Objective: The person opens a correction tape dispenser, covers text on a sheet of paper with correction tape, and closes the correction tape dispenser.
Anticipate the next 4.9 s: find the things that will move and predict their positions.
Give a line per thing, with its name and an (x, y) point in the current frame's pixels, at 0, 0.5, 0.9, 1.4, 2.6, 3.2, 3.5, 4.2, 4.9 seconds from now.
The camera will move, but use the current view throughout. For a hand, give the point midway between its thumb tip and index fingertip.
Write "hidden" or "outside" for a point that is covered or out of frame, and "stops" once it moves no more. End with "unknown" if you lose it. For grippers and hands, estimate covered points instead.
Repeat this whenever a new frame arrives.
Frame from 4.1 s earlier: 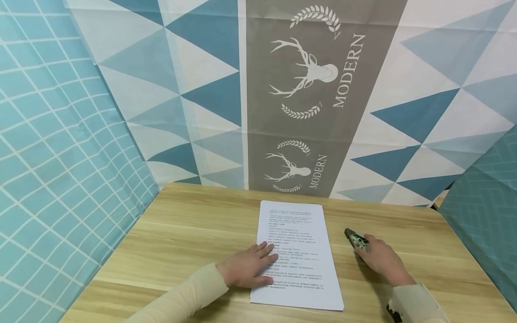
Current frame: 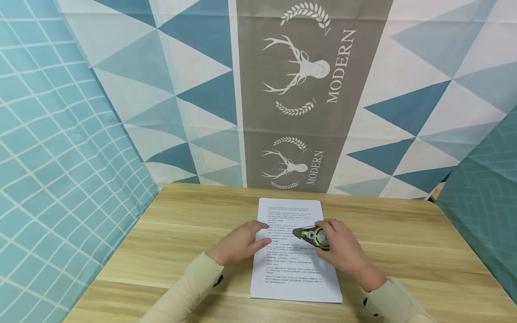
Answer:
black and green correction tape dispenser: (314, 237) (307, 237) (302, 237) (297, 238) (298, 237) (298, 239) (299, 239) (303, 238) (304, 238)
small dark dispenser cap: (297, 232) (289, 234) (283, 235) (278, 237) stops
left hand: (265, 235) (273, 235) (278, 237) (279, 241) (279, 241) (277, 242) stops
right hand: (312, 239) (305, 240) (299, 240) (293, 242) (293, 241) (292, 242) (293, 240) (299, 238) (300, 239)

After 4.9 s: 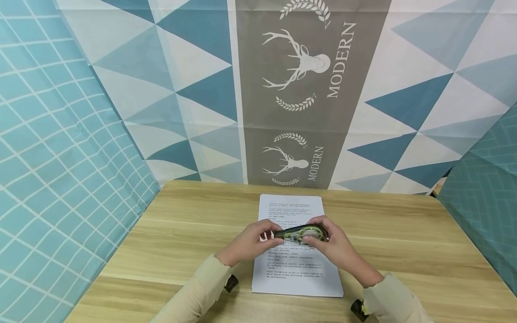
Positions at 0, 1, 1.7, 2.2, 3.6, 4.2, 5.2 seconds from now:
black and green correction tape dispenser: (305, 234) (312, 232) (317, 233) (320, 232) (330, 235) stops
small dark dispenser cap: (279, 234) (275, 233) (264, 230) (252, 228) (232, 235) (230, 238) (225, 238)
left hand: (279, 241) (276, 240) (264, 236) (251, 233) (229, 239) (227, 243) (222, 241)
right hand: (301, 234) (308, 232) (314, 232) (318, 231) (327, 233) stops

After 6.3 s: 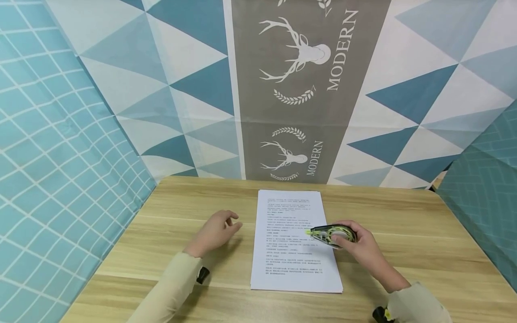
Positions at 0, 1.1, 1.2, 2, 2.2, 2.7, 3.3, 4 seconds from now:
black and green correction tape dispenser: (333, 235) (333, 235) (333, 235) (323, 234) (320, 232) (314, 228) (309, 225) (301, 227)
left hand: (235, 223) (264, 250) stops
right hand: (329, 232) (329, 232) (329, 232) (320, 232) (317, 230) (310, 226) (303, 224) (294, 224)

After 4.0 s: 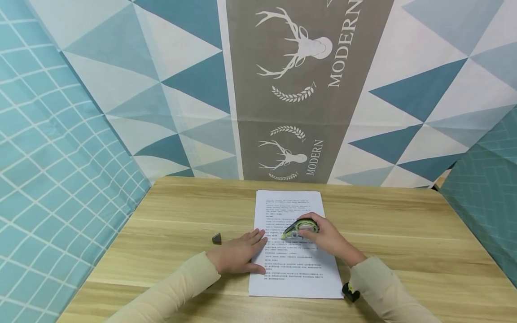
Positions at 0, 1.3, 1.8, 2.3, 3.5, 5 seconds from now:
right hand: (293, 227) (289, 226) (288, 227) (288, 228) (296, 227) (306, 229)

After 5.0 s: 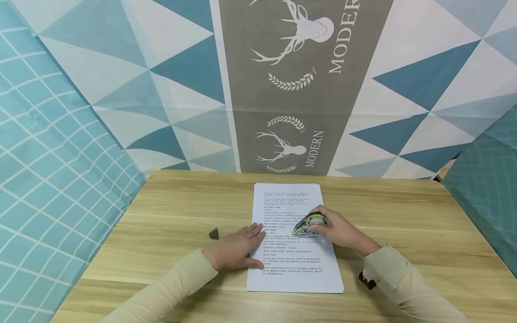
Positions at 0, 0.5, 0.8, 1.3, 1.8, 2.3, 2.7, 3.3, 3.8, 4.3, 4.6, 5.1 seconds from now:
black and green correction tape dispenser: (310, 225) (311, 225) (312, 226) (317, 228) (320, 241) (321, 257) (323, 257) (320, 257) stops
right hand: (305, 224) (304, 224) (306, 224) (310, 228) (313, 241) (313, 255) (315, 256) (312, 256) stops

